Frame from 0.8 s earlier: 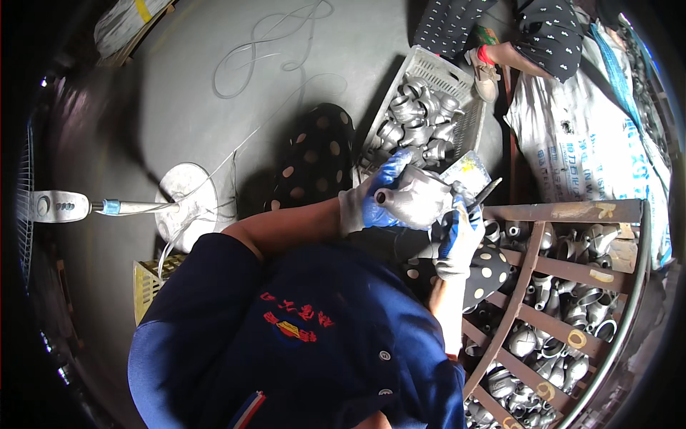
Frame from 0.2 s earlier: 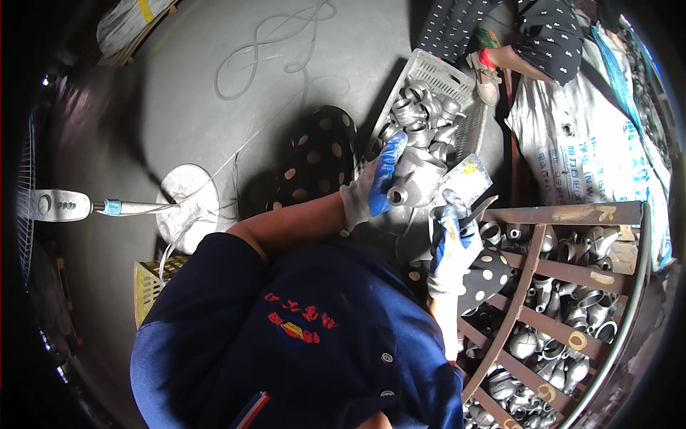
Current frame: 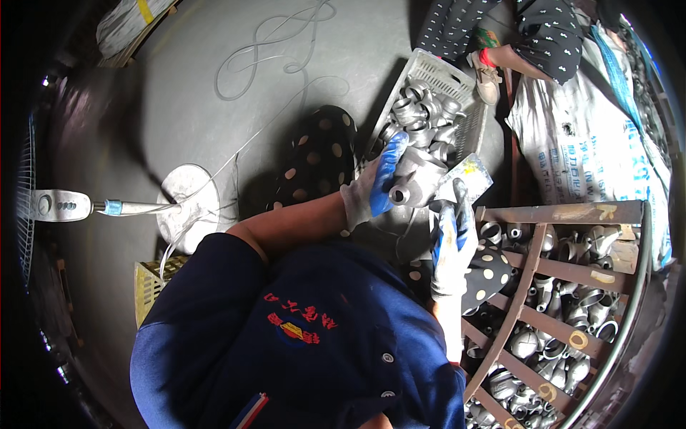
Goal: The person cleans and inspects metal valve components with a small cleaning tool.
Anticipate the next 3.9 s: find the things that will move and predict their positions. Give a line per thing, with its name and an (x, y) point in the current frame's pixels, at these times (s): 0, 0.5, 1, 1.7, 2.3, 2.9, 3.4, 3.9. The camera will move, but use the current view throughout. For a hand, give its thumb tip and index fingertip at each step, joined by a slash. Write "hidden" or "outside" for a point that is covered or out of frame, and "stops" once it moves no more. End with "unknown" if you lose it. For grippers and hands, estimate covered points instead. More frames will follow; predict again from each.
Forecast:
silver metal valve body: (417, 178) (417, 182) (414, 186) (411, 183) (411, 185) (411, 187) (418, 201) (415, 197)
small metal scraping tool: (461, 208) (444, 222) (437, 218) (442, 202) (438, 209) (438, 211) (451, 188) (449, 195)
left hand: (407, 184)/(413, 142) (413, 189)/(419, 156) (413, 188)/(420, 168) (411, 186)/(418, 165) (411, 175)/(423, 161) (412, 175)/(419, 177) (424, 203)/(432, 194) (419, 171)/(423, 144)
right hand: (446, 214)/(454, 193) (446, 234)/(449, 213) (453, 240)/(449, 220) (453, 223)/(449, 204) (449, 232)/(448, 212) (447, 229)/(447, 213) (428, 205)/(433, 192) (427, 190)/(434, 163)

